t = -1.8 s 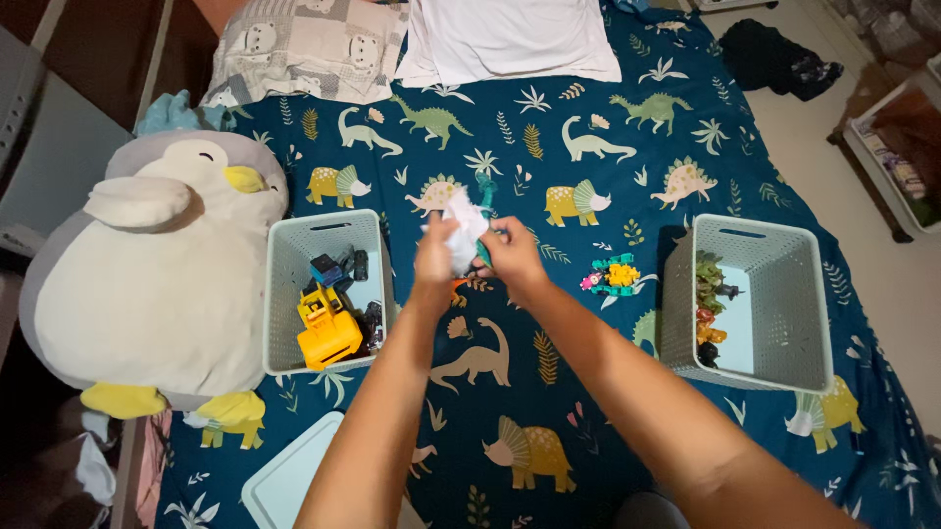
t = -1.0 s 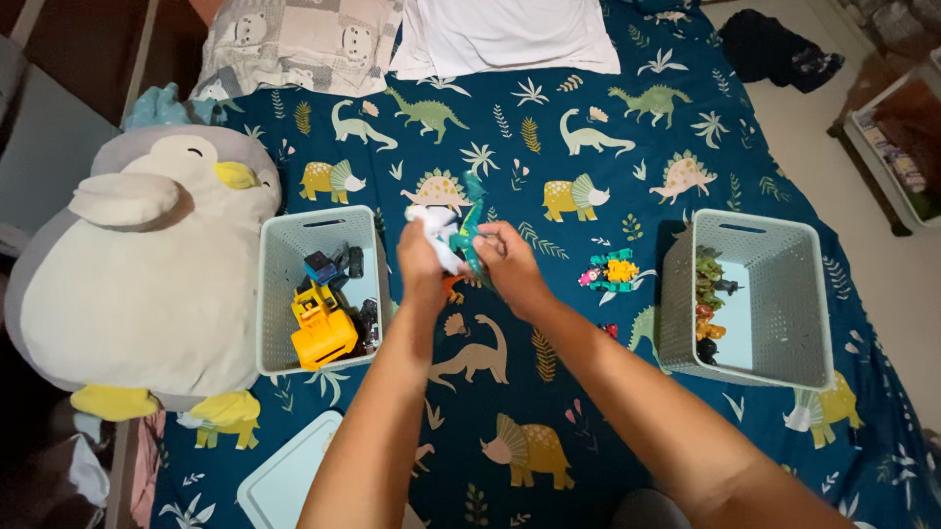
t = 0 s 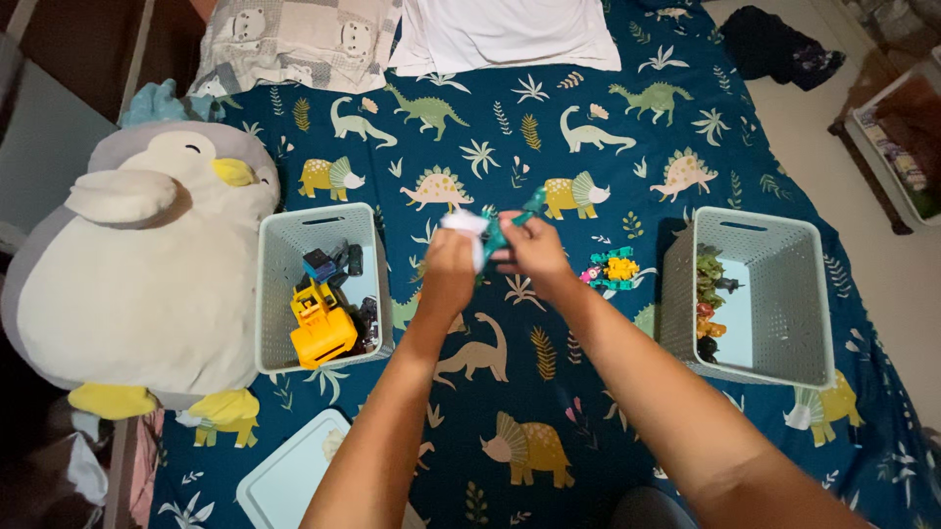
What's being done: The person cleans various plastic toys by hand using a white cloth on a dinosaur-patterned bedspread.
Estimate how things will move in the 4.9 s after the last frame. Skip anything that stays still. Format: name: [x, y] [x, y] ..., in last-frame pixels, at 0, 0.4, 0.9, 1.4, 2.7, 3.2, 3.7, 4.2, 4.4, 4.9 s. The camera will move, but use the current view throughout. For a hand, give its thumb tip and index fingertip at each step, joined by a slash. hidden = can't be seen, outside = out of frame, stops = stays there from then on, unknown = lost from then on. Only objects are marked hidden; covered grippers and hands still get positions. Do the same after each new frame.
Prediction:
white cloth: [466, 229] [458, 229] [442, 233] [458, 230] [452, 306] [452, 296] [503, 329] [474, 288] [466, 271] [448, 264]
teal toy dinosaur: [503, 231] [458, 213] [461, 253] [473, 260] [591, 348] [575, 337] stops
orange toy dinosaur: [456, 283] [456, 283] [456, 283] [456, 283] [456, 283] [445, 285] [492, 296] [476, 302] [465, 301] [468, 294]
left hand: [475, 250]/[474, 237] [467, 239]/[460, 234] [434, 220]/[454, 218] [443, 218]/[459, 230] [457, 302]/[450, 305] [456, 289]/[451, 292] [499, 346]/[502, 332] [480, 296]/[476, 284] [465, 275]/[459, 276] [451, 266]/[464, 271]
right hand: [504, 222]/[497, 219] [486, 238]/[466, 247] [476, 270]/[468, 243] [468, 277]/[471, 259] [576, 331]/[593, 315] [537, 322]/[545, 309] [508, 307]/[505, 300] [487, 312]/[487, 303] stops

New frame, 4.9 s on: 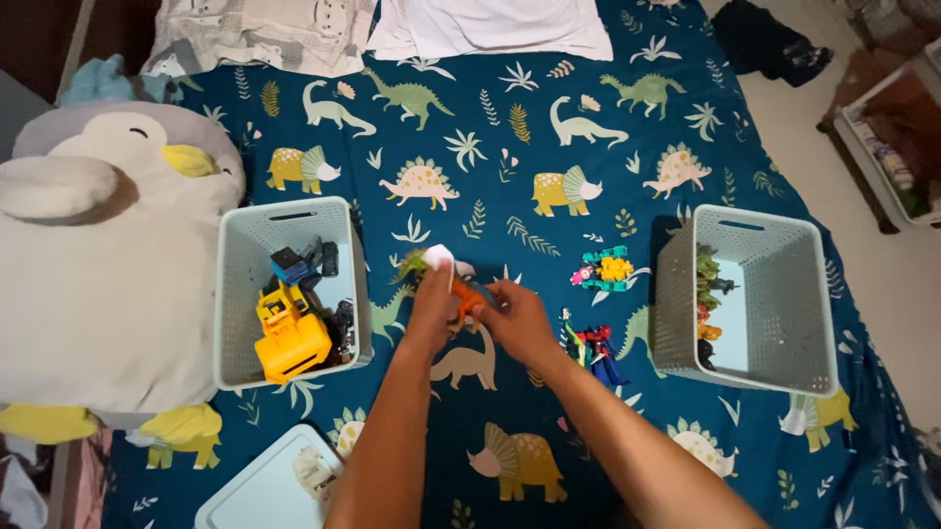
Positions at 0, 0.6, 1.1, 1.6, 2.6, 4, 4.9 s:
white cloth: [438, 262] [485, 283] [476, 284] [487, 307] [427, 275] [432, 269] [475, 219]
orange toy dinosaur: [468, 298] [503, 296] [504, 287] [509, 296] [557, 341] [557, 341] hidden
green toy stegosaurus: [413, 264] [413, 264] [413, 264] [413, 264] hidden [470, 283] [489, 259]
left hand: [442, 263]/[456, 268] [502, 291]/[489, 282] [472, 268]/[493, 279] [495, 297]/[493, 307] [434, 293]/[417, 255] [433, 259]/[428, 261] [471, 213]/[469, 211]
right hand: [477, 308]/[480, 297] [508, 307]/[510, 297] [520, 300]/[516, 294] [525, 296]/[514, 307] [596, 345]/[606, 334] [484, 294]/[483, 292] [512, 267]/[507, 268]

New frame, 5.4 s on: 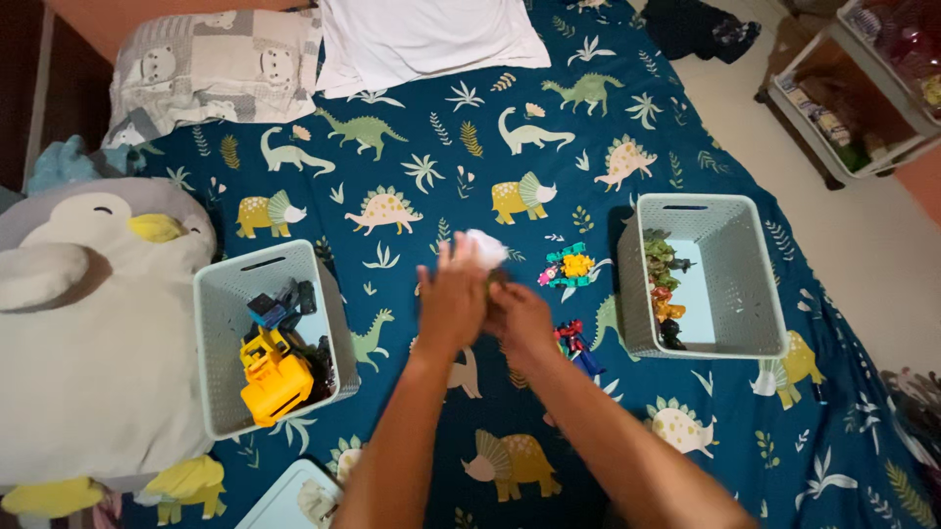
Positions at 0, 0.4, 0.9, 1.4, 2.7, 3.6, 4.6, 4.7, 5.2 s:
white cloth: [484, 250] [447, 253] [474, 262] [489, 313] [458, 260] [433, 272] [473, 274] [465, 267] [477, 254]
green toy stegosaurus: [496, 282] [500, 269] [502, 263] [505, 275] [483, 279] [470, 290] [488, 304] [485, 301] [487, 244]
left hand: [474, 274]/[468, 239] [404, 256]/[419, 237] [454, 242]/[483, 234] [499, 286]/[505, 290] [457, 273]/[456, 282] [431, 251]/[449, 277] [474, 262]/[470, 280] [461, 258]/[467, 274] [474, 242]/[498, 239]
right hand: [494, 286]/[487, 284] [525, 271]/[505, 269] [516, 267]/[497, 264] [527, 260]/[500, 260] [484, 289]/[488, 275] [474, 301]/[470, 284] [482, 299]/[476, 287] [479, 301]/[475, 288] [501, 240]/[491, 227]

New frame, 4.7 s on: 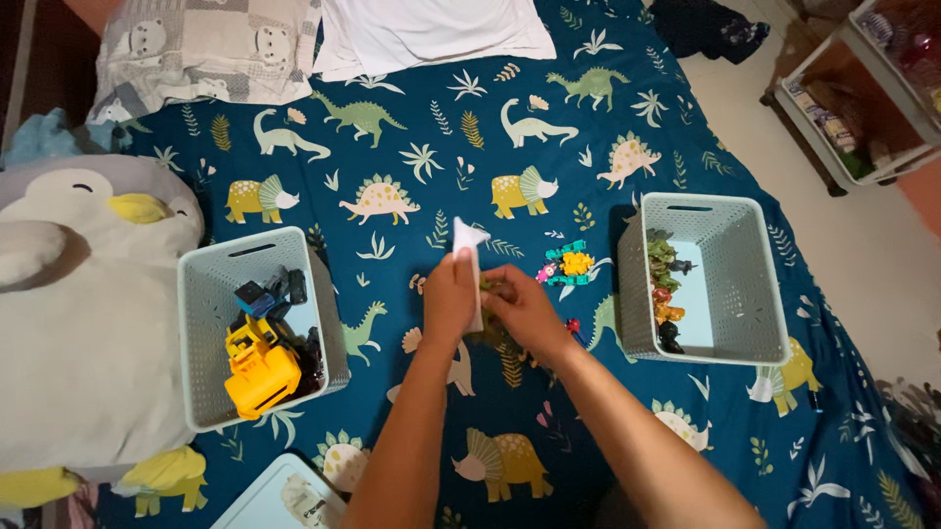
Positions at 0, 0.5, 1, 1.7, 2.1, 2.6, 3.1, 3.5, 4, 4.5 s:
white cloth: [469, 262] [483, 249] [503, 244] [517, 285] [509, 289] [489, 295] [463, 323] [469, 338] [486, 342] [477, 341]
teal toy dinosaur: [555, 347] [555, 347] [555, 347] [555, 347] [555, 347] [555, 347] [543, 350] [542, 352] [590, 307] [681, 307]
orange toy dinosaur: hidden [534, 343] [534, 343] [534, 343] [534, 343] [534, 343] [526, 352] [539, 330] [618, 276] [711, 271]
green toy stegosaurus: [490, 298] [494, 239] [541, 231] [693, 287] [688, 314] [702, 307] stops
left hand: [465, 252]/[470, 270] [480, 236]/[505, 234] [496, 228]/[503, 235] [512, 272]/[526, 264] [503, 276]/[516, 269] [484, 283]/[488, 267] [456, 314]/[465, 297] [468, 337]/[474, 324] [485, 334]/[489, 328] [477, 328]/[479, 322]
right hand: [483, 297]/[478, 284] [508, 235]/[497, 222] [558, 237]/[540, 248] [701, 287]/[706, 290] [693, 315]/[702, 322] [548, 322]/[548, 302] [526, 386]/[541, 338] [535, 356]/[544, 334] [594, 304]/[604, 289] [694, 288]/[699, 291]

